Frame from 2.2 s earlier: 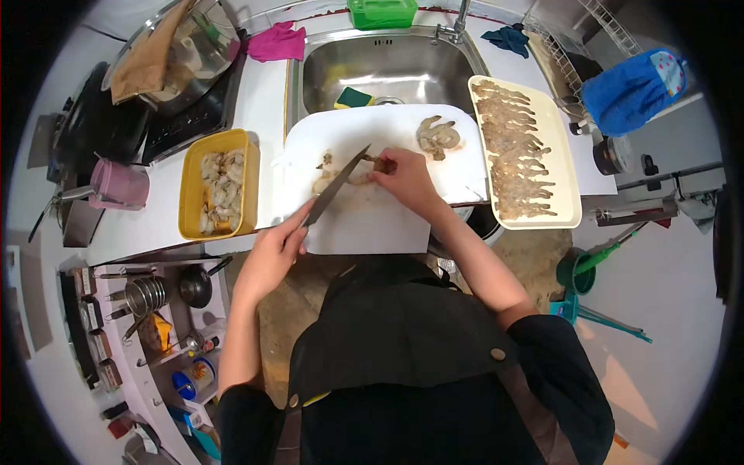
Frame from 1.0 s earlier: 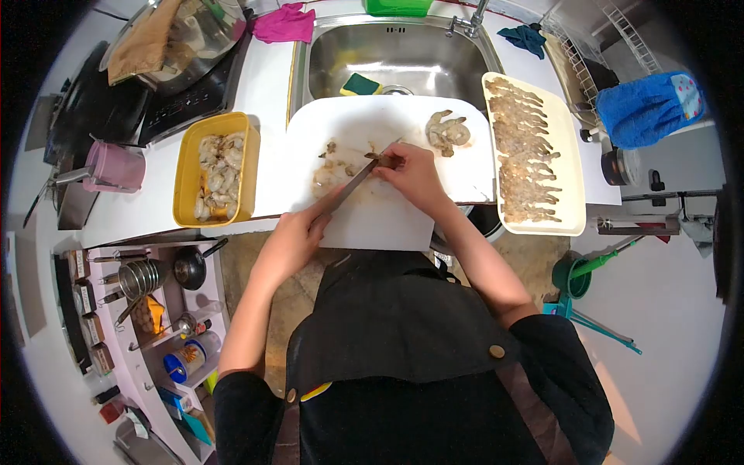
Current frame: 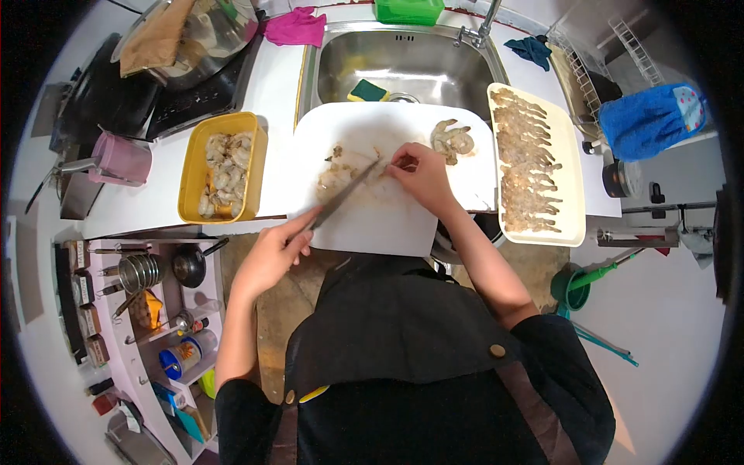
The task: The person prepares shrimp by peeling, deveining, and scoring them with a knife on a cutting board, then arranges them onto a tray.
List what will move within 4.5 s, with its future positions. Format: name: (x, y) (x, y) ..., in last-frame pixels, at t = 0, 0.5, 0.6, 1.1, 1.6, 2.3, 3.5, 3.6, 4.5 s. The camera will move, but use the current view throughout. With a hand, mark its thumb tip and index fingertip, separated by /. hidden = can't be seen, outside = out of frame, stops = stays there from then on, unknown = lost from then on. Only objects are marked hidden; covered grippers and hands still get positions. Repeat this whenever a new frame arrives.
steel kitchen knife: (325, 212) (330, 155) (330, 149) stops
raw peeled shrimp: (374, 176) (361, 179) (373, 182) (393, 186) (392, 186) (374, 184) (361, 183) (361, 183) (373, 182)
left hand: (306, 233)/(317, 202) (325, 175)/(335, 154) (356, 182)/(366, 163) (385, 188)/(390, 181) (389, 183)/(390, 181) (371, 179)/(371, 180) (340, 179)/(344, 172) (339, 180)/(344, 172) (318, 179)/(317, 175)
right hand: (389, 169)/(394, 163) (389, 181)/(386, 174) (398, 188)/(394, 181) (400, 189)/(403, 185) (395, 192)/(399, 186) (381, 187)/(381, 181) (350, 179)/(349, 178) (349, 180)/(346, 176) (328, 185)/(325, 181)

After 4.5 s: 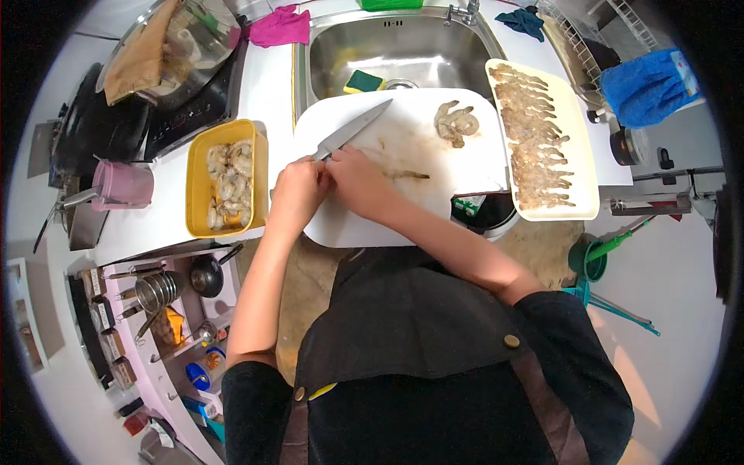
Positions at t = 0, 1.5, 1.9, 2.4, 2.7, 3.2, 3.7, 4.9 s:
raw peeled shrimp: (381, 174) (403, 173) (409, 173) (338, 168) (303, 152) (505, 98) (525, 80) (514, 74)
left hand: (324, 177)/(323, 174) (396, 169)/(395, 168) (403, 171)/(402, 169) (310, 147)/(319, 138) (296, 143)/(316, 138) (466, 94)/(467, 104) (502, 74)/(497, 71) (354, 128)/(357, 110)
right hand: (335, 183)/(332, 179) (415, 178)/(417, 173) (418, 182)/(418, 173) (346, 167)/(345, 161) (305, 152)/(306, 146) (536, 102)/(536, 99) (548, 93)/(545, 90) (488, 96)/(479, 88)

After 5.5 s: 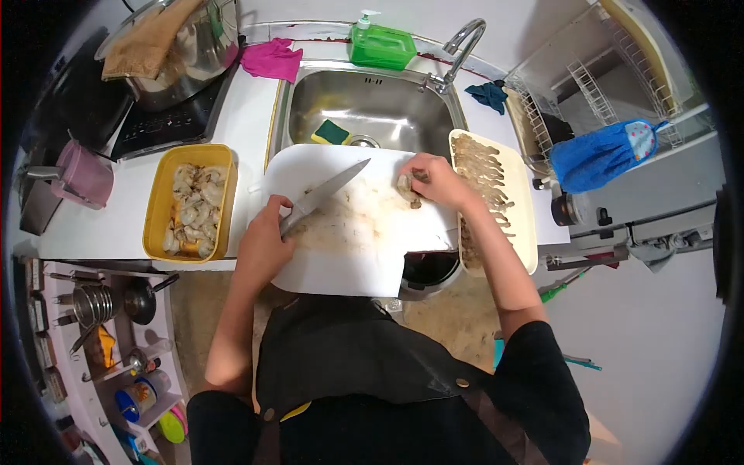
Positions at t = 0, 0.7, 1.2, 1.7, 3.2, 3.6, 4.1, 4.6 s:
steel kitchen knife: (303, 207) (329, 244) (318, 235) (315, 236) (302, 232) (326, 227) (316, 243) (295, 196)
raw peeled shrimp: (407, 184) (348, 212) (350, 217) (346, 215) (350, 210) (356, 211) (354, 215) (340, 226)
left hand: (284, 238)/(285, 208) (320, 278)/(324, 240) (318, 250)/(330, 220) (315, 249)/(327, 220) (297, 254)/(310, 222) (326, 236)/(339, 209) (312, 259)/(325, 230) (296, 211)/(311, 188)
right hand: (413, 185)/(399, 173) (365, 216)/(368, 217) (364, 216)/(364, 211) (358, 210)/(358, 205) (367, 208)/(368, 200) (365, 208)/(367, 198) (368, 207)/(370, 198) (367, 225)/(363, 218)

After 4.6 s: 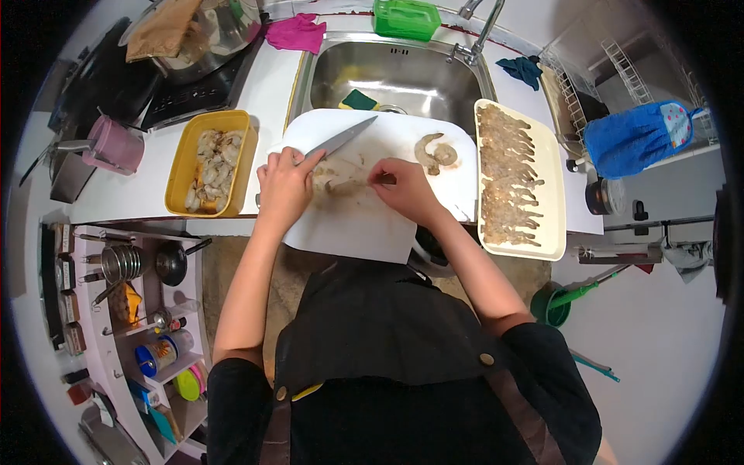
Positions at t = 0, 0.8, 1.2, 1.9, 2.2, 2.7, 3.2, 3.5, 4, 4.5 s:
raw peeled shrimp: (350, 186) (376, 190) (377, 190) (355, 191) (348, 184) (344, 185) (340, 185) (337, 185) (354, 196) (354, 196)
left hand: (307, 171)/(322, 148) (369, 189)/(371, 187) (367, 190)/(368, 185) (348, 193)/(353, 192) (346, 199)/(350, 192) (338, 188)/(330, 187) (331, 187)/(324, 188) (332, 193)/(327, 191) (245, 338)/(235, 342) (219, 442)/(218, 445)
right hand: (377, 186)/(373, 179) (383, 193)/(384, 187) (384, 195)/(384, 189) (362, 198)/(361, 192) (355, 190)/(357, 186) (349, 187)/(343, 184) (332, 185)/(337, 186) (334, 190)/(335, 190) (210, 308)/(211, 288) (161, 457)/(159, 449)

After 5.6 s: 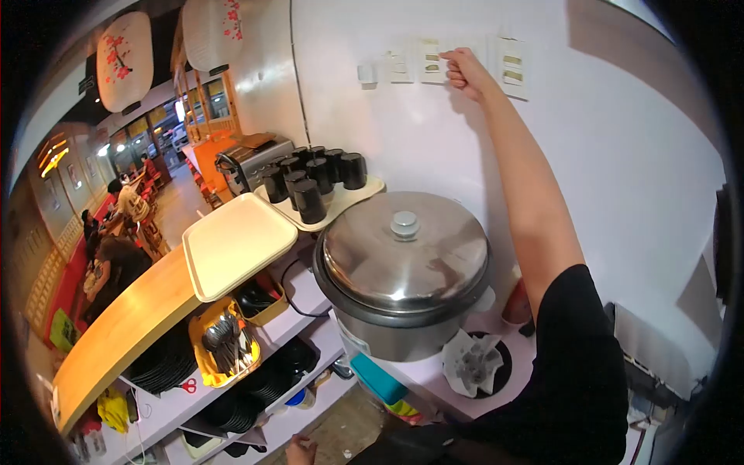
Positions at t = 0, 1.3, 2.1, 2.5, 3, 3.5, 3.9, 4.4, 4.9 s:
left hand: (316, 444)/(303, 441) outside unknown

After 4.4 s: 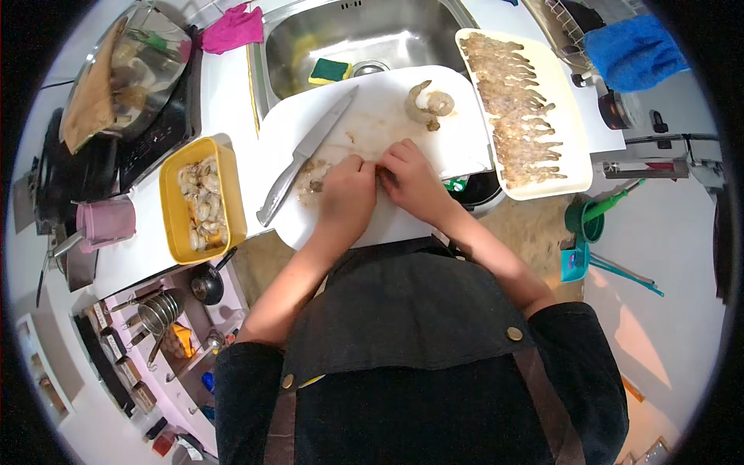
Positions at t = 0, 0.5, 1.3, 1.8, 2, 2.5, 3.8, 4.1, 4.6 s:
raw peeled shrimp: (378, 172) (365, 169) (369, 170) (362, 168) (365, 168) (368, 170) (374, 133) (523, 159) (541, 181)
left hand: (371, 174)/(372, 168) (324, 184)/(326, 176) (309, 191)/(311, 185) (324, 179)/(327, 172) (328, 182)/(330, 174) (343, 170)/(343, 167) (348, 153)/(357, 139) (499, 144)/(498, 137) (579, 155)/(579, 151)
right hand: (386, 176)/(381, 168) (340, 184)/(337, 181) (321, 188)/(318, 188) (347, 177)/(345, 174) (346, 178)/(344, 174) (398, 175)/(395, 166) (419, 128)/(416, 119) (555, 175)/(556, 170) (567, 185)/(566, 186)

